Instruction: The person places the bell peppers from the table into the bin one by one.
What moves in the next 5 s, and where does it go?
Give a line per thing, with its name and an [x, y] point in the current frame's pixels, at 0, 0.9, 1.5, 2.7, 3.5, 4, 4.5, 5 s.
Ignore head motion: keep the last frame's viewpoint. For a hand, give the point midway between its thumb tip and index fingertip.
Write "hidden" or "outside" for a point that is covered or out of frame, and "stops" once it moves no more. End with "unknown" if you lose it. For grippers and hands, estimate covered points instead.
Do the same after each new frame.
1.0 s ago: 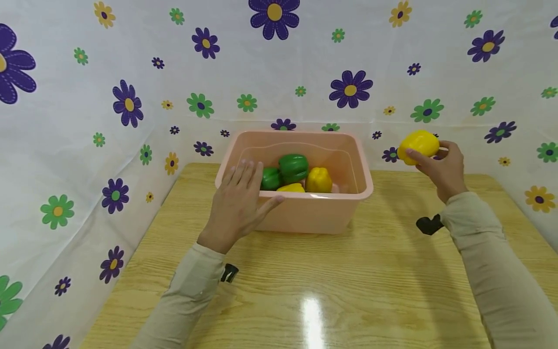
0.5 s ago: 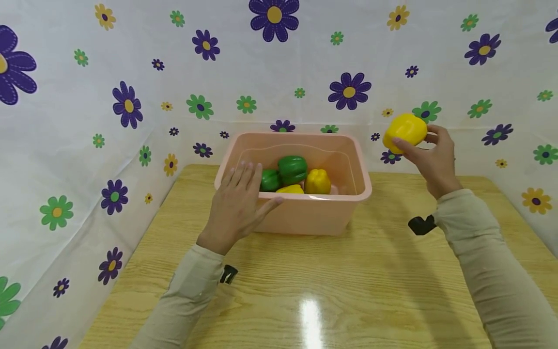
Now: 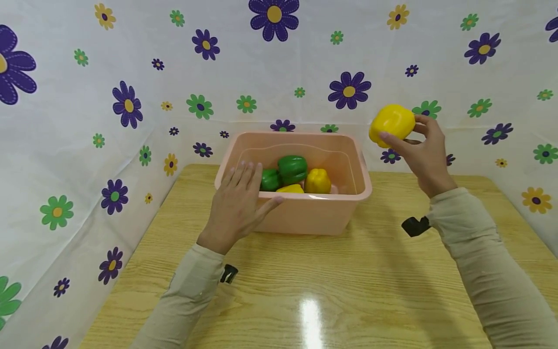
yellow bell pepper: [391, 125] [371, 127] [365, 132] [353, 141] [347, 145] [359, 187] stops
right hand: [381, 127] [362, 129] [356, 134] [344, 143] [338, 147] [342, 144] [344, 141] [336, 145]

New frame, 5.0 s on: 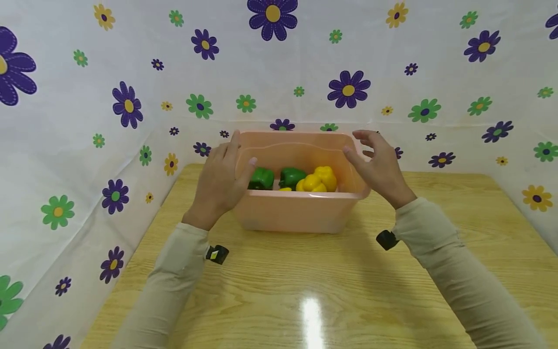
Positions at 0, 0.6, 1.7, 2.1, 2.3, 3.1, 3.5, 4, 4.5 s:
pink plastic bin: [293, 181] [293, 182] [331, 182] [340, 183] stops
left hand: [243, 149] [248, 159] [287, 167] [296, 168] stops
right hand: [335, 144] [324, 161] [360, 163] [370, 163] stops

